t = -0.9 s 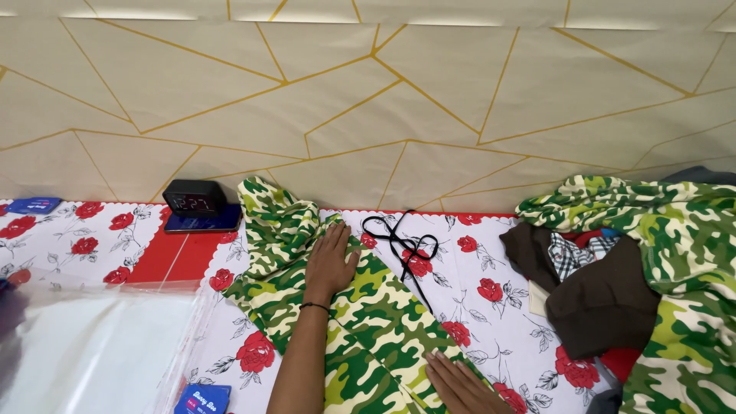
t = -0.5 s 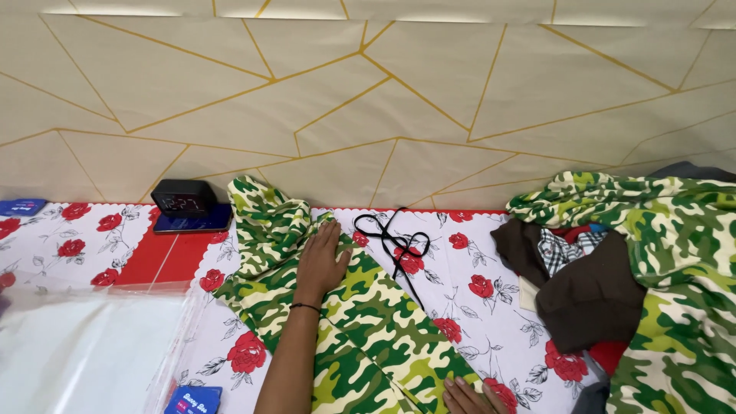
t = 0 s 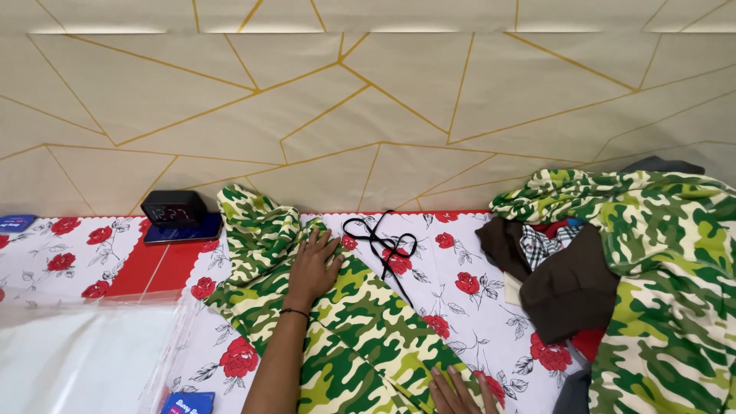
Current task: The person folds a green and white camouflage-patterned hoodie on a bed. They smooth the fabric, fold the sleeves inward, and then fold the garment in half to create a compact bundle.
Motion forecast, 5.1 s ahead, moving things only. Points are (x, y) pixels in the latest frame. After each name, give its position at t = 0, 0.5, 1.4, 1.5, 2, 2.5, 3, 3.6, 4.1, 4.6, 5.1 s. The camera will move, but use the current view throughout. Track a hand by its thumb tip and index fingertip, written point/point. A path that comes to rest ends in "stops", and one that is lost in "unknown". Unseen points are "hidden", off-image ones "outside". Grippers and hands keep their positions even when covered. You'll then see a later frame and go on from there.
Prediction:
green camouflage hoodie: (336, 328) (340, 317) (334, 311) (332, 312) (336, 315) (350, 325) (346, 335) (329, 328) (326, 331) (335, 333) (333, 333)
left hand: (342, 256)/(339, 240) (310, 229)/(314, 224) (178, 194)/(188, 199) (184, 194)/(194, 201) (217, 185)/(237, 185) (258, 295)/(258, 291) (250, 289)/(254, 313) (239, 311)/(246, 314) (236, 303)/(247, 304) (240, 299)/(241, 317) (261, 304)/(251, 302)
right hand: outside/(433, 381) (456, 403)/(459, 375) (460, 404)/(459, 376) (459, 403)/(459, 376) (462, 401)/(461, 377) (461, 413)/(453, 370) (339, 245)/(336, 244) (315, 219)/(323, 230) (313, 224)/(323, 230) (352, 280)/(347, 280) (354, 264)/(349, 253)

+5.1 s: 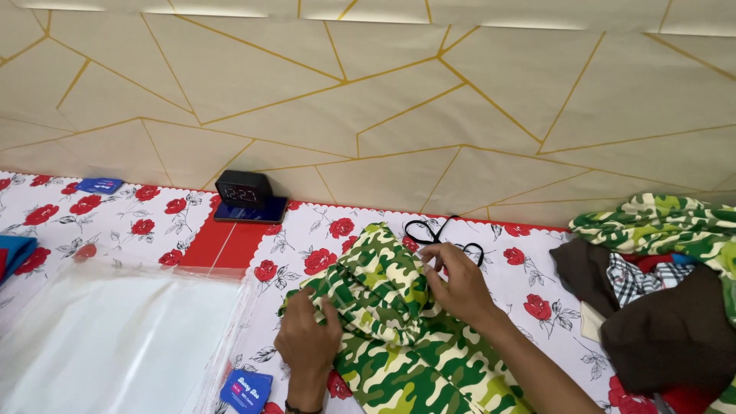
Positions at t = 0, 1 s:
left hand: (328, 300)/(318, 296) (389, 323)/(377, 341)

